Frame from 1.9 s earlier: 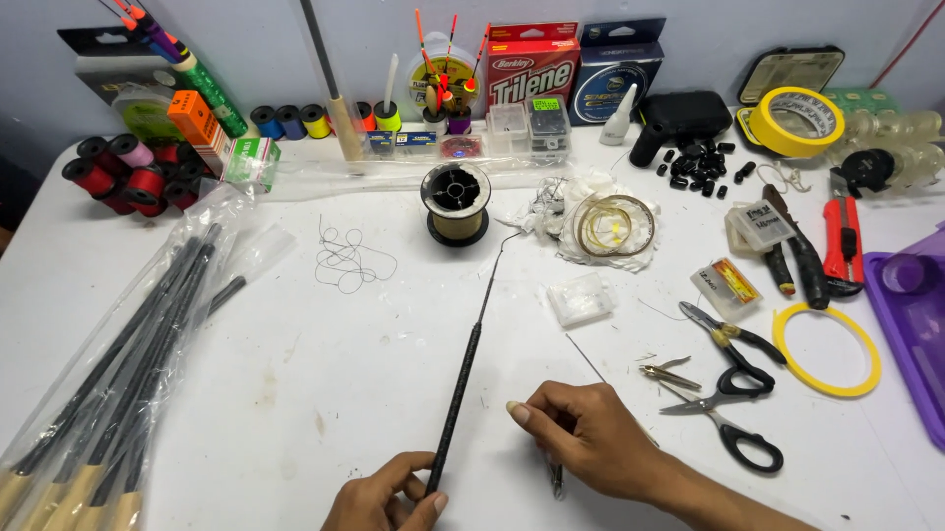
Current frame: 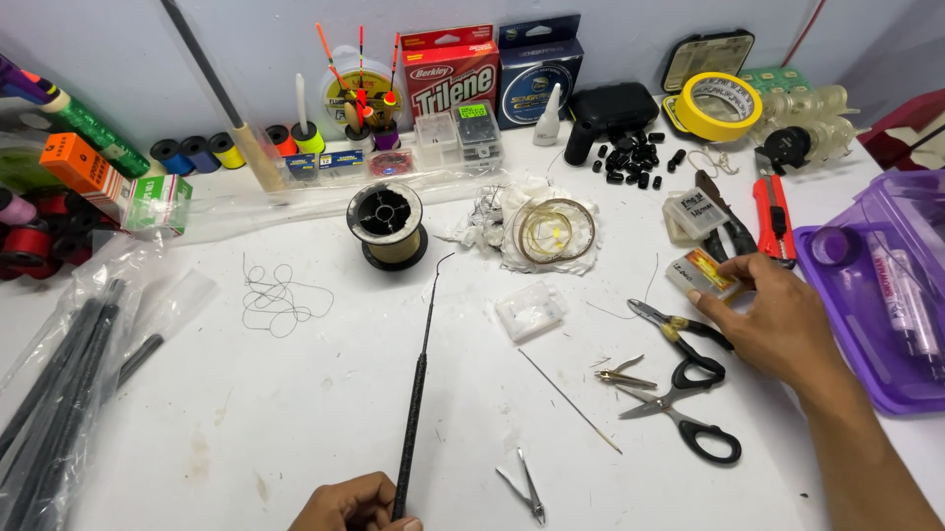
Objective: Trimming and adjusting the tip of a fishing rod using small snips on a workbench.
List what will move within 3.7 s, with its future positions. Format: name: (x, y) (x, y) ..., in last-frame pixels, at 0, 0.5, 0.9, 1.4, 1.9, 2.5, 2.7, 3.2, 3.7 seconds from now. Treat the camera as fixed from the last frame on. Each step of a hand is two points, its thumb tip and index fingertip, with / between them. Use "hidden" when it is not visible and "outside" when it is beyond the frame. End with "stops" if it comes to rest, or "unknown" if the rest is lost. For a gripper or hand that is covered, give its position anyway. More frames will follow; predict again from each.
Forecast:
black fishing rod tip section: (415, 406) (415, 406) (416, 404) (416, 404) (418, 403) (416, 405) (415, 404) (415, 405) (430, 418)
black and yellow handled pliers: (672, 326) (668, 320) (676, 319) (685, 326) (696, 334) stops
short piece of thin line: (632, 310) (632, 310) (632, 310) (632, 310) (634, 306) (637, 301) (653, 308) (674, 305) (661, 318)
left hand: (422, 524)/(381, 527) (421, 527)/(384, 528) (422, 527)/(385, 529) (423, 524)/(381, 530) (422, 522)/(381, 530) (423, 525)/(384, 527) (422, 526)/(378, 526) (421, 523)/outside outside
right hand: (696, 296)/(722, 273) (660, 334)/(669, 323) (667, 329)/(679, 322) (638, 310)/(642, 299) (590, 306)/(594, 302) (657, 251)/(658, 254) (682, 244)/(686, 254) (705, 273)/(699, 214) (663, 288)/(654, 283)

